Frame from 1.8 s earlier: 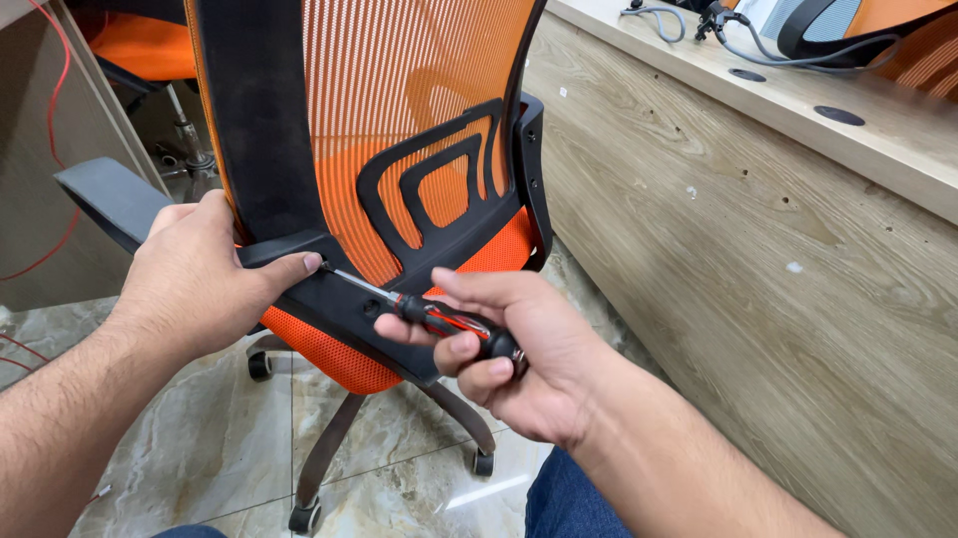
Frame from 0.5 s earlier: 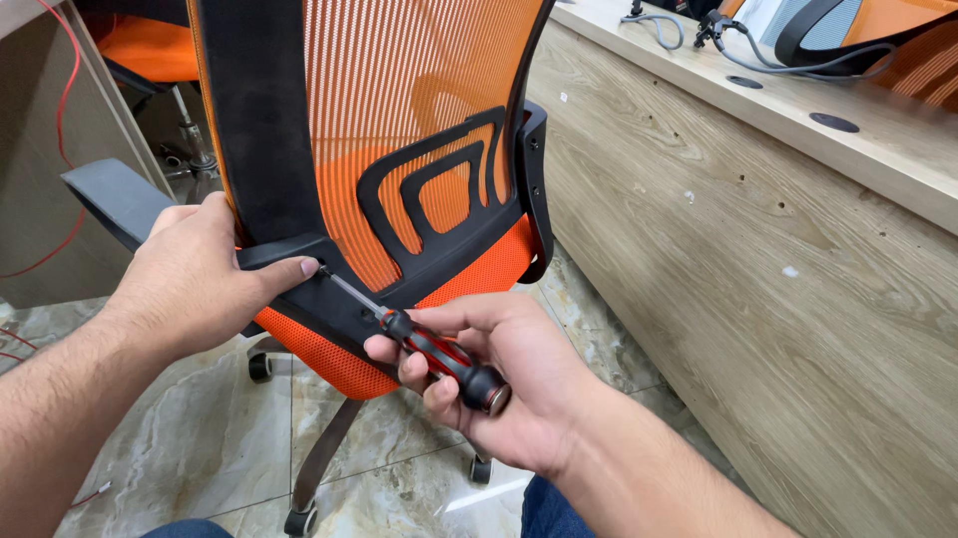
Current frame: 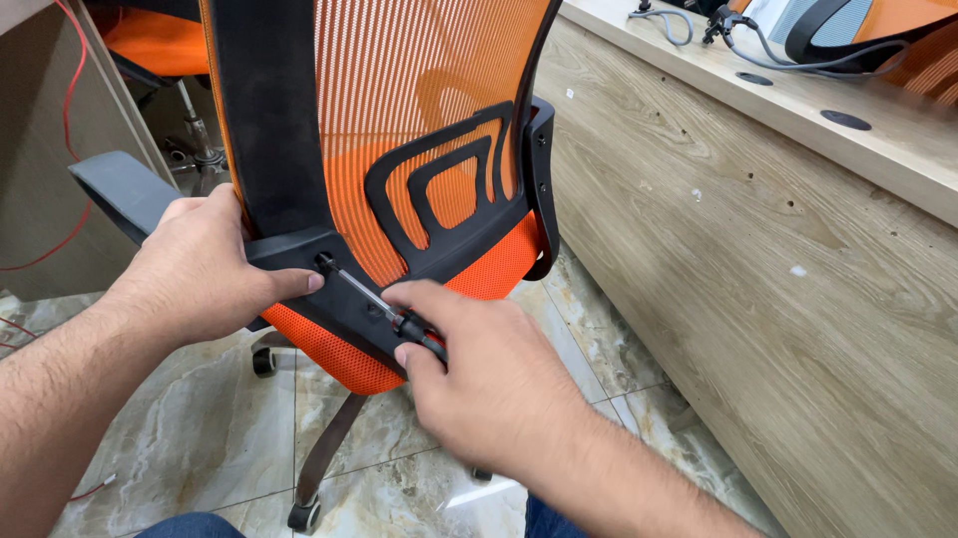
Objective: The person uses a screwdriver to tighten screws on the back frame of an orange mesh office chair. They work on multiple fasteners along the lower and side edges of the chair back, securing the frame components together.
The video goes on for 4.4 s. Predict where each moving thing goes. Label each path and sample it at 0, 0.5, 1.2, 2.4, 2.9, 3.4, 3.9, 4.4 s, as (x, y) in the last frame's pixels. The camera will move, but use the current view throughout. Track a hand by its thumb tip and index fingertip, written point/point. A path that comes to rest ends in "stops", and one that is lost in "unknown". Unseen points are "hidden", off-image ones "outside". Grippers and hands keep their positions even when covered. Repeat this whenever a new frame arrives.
red and black screwdriver: (412, 327) (408, 328) (418, 333) (419, 322) (441, 323) (427, 336) (389, 308) (422, 340)
right hand: (405, 347)/(389, 293) (415, 353)/(423, 321) (420, 356)/(398, 310) (422, 324)/(411, 315) (461, 301)/(429, 306) (399, 356)/(401, 307) (431, 376)/(413, 326) (418, 362)/(414, 321)

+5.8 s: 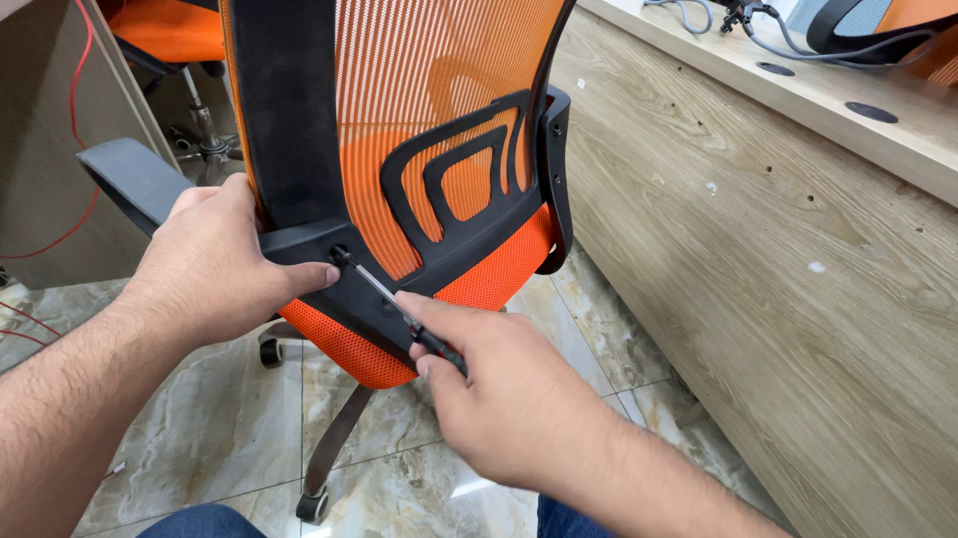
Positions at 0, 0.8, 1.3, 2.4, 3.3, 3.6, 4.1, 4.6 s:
red and black screwdriver: (428, 339) (416, 330) (422, 341) (425, 326) (449, 326) (429, 327) (439, 318) (457, 310)
right hand: (433, 368)/(401, 306) (420, 374)/(411, 319) (414, 332)/(398, 317) (408, 345)/(397, 309) (455, 296)/(417, 294) (422, 350)/(399, 304) (431, 340)/(403, 306) (460, 332)/(425, 298)

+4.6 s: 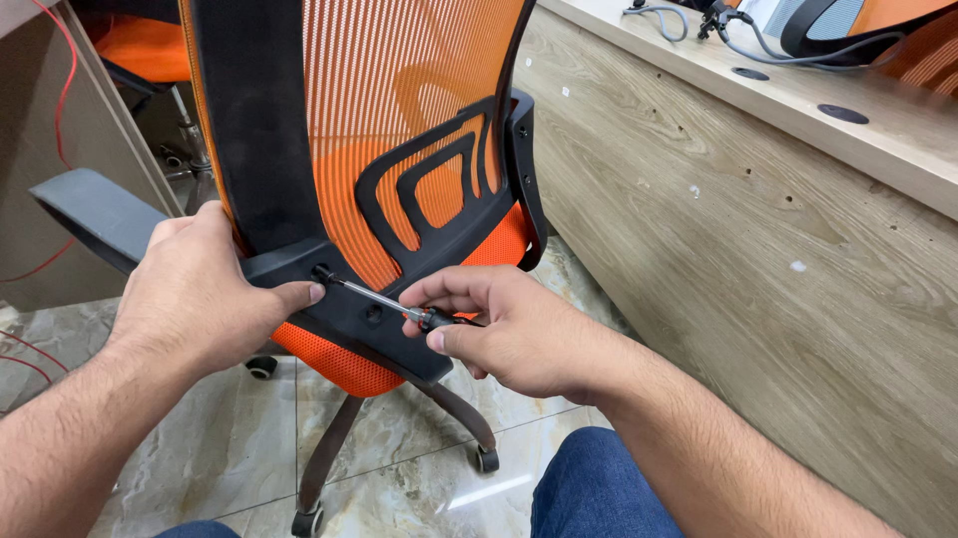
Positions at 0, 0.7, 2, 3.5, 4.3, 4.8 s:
red and black screwdriver: (434, 318) (465, 320) (455, 326) (451, 317) (449, 274) (391, 273)
black screw: (328, 276) (349, 273) (337, 276) (334, 283) (333, 286) hidden
left hand: (312, 296)/(238, 243) (332, 302)/(239, 270) (327, 301)/(235, 250) (325, 300)/(248, 249) (329, 300)/(243, 259) (327, 295)/(253, 254)
right hand: (436, 339)/(403, 307) (482, 316)/(436, 301) (455, 350)/(467, 335) (443, 328)/(466, 307) (401, 277)/(422, 318) (337, 274)/(353, 305)

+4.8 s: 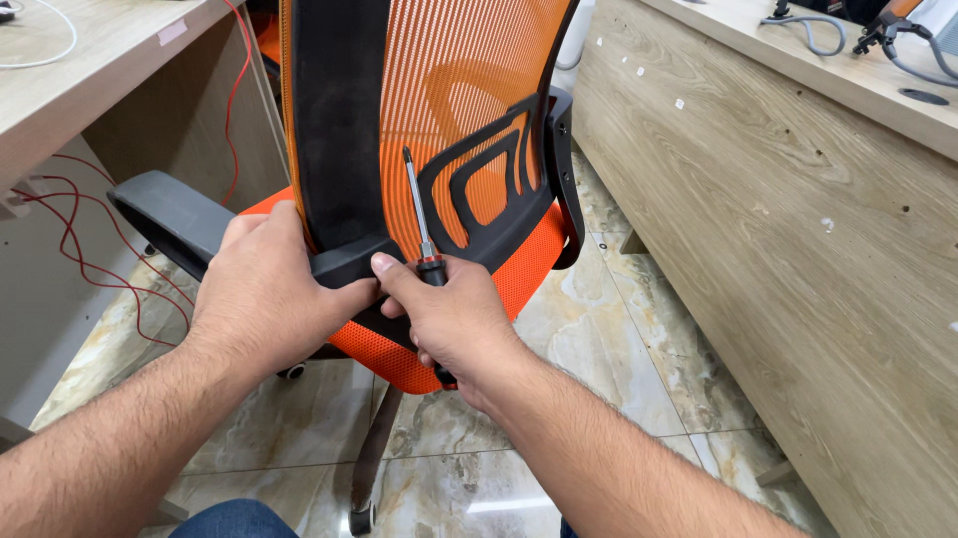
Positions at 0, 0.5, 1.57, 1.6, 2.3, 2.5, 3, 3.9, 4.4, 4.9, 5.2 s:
red and black screwdriver: (431, 269) (429, 270) (448, 268) (449, 271) (448, 263) (447, 276) (446, 276) (446, 276) (444, 282) (453, 281) (473, 291)
left hand: (370, 283)/(310, 236) (365, 290)/(309, 242) (357, 291)/(304, 255) (357, 290)/(304, 254) (358, 293)/(305, 254) (356, 293)/(306, 255) (358, 293)/(308, 255) (361, 295)/(311, 257) (367, 294)/(313, 256) (365, 294)/(312, 253) (386, 280)/(306, 251)
right hand: (378, 263)/(391, 296) (376, 271)/(395, 306) (377, 280)/(394, 285) (377, 276)/(392, 285) (377, 289)/(401, 286) (389, 270)/(397, 290) (395, 269)/(392, 290) (385, 271)/(398, 287) (399, 271)/(399, 291) (417, 267)/(416, 293) (423, 284)/(427, 298)

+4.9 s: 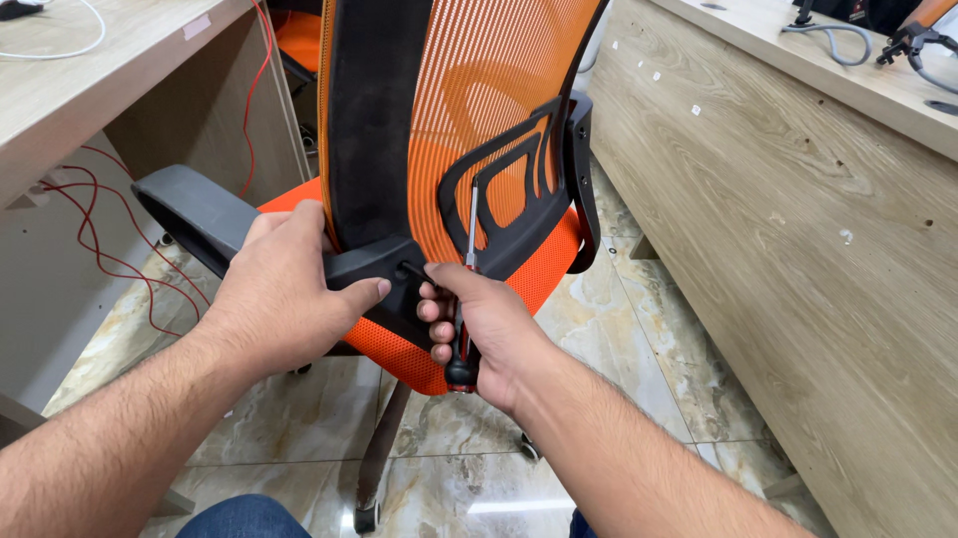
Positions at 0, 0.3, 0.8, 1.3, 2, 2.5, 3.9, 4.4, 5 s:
red and black screwdriver: (467, 281) (487, 292) (511, 293) (525, 289) (515, 288) (511, 288) (507, 294) (512, 297) (515, 293)
orange mesh office chair: (442, 211) (437, 210) (437, 210) (415, 206) stops
black screw: (415, 272) (424, 272) (445, 288) (457, 284) (445, 284) (441, 283) hidden hidden hidden
left hand: (380, 292)/(329, 249) (401, 279)/(323, 247) (397, 277)/(325, 241) (341, 269)/(283, 223) (344, 268)/(283, 194) (339, 277)/(253, 179) (369, 298)/(320, 294) (360, 277)/(338, 302) (318, 282)/(322, 336)
right hand: (432, 266)/(431, 292) (438, 283)/(441, 297) (456, 288)/(467, 293) (466, 290)/(478, 290) (469, 291)/(463, 288) (461, 284)/(467, 290) (456, 292)/(456, 295) (467, 293)/(467, 298) (474, 290)/(469, 295)

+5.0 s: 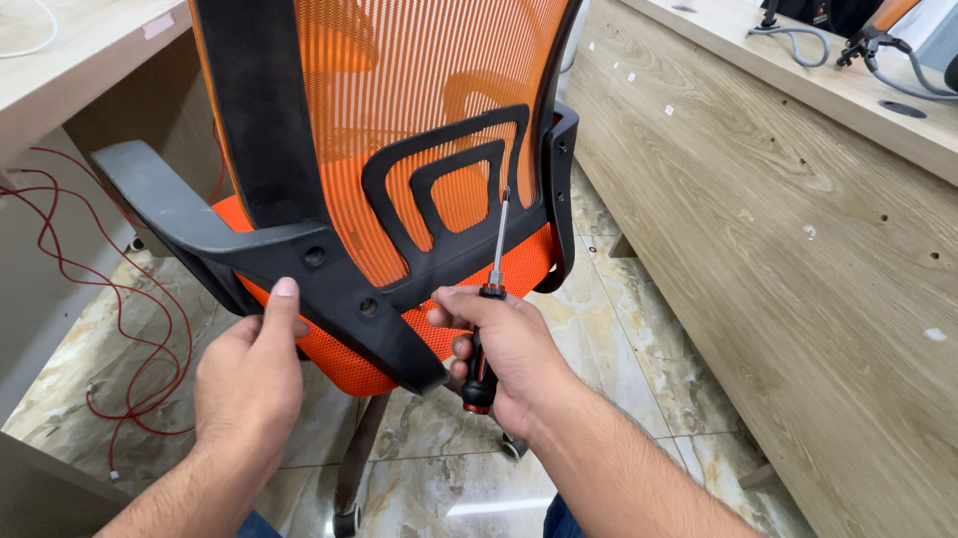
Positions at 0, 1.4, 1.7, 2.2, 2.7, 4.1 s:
red and black screwdriver: (491, 297) (489, 328) (491, 323) (485, 314) (442, 369) (426, 371)
left hand: (287, 289)/(294, 345) (292, 230)/(219, 217) (295, 233)/(223, 218) (275, 227)/(206, 191) (267, 231)/(212, 222) (337, 295)/(332, 321)
right hand: (449, 295)/(444, 300) (473, 311)/(470, 316) (477, 317)/(477, 304) (470, 299)/(464, 309) (438, 397)/(422, 344) (409, 388)/(392, 356)

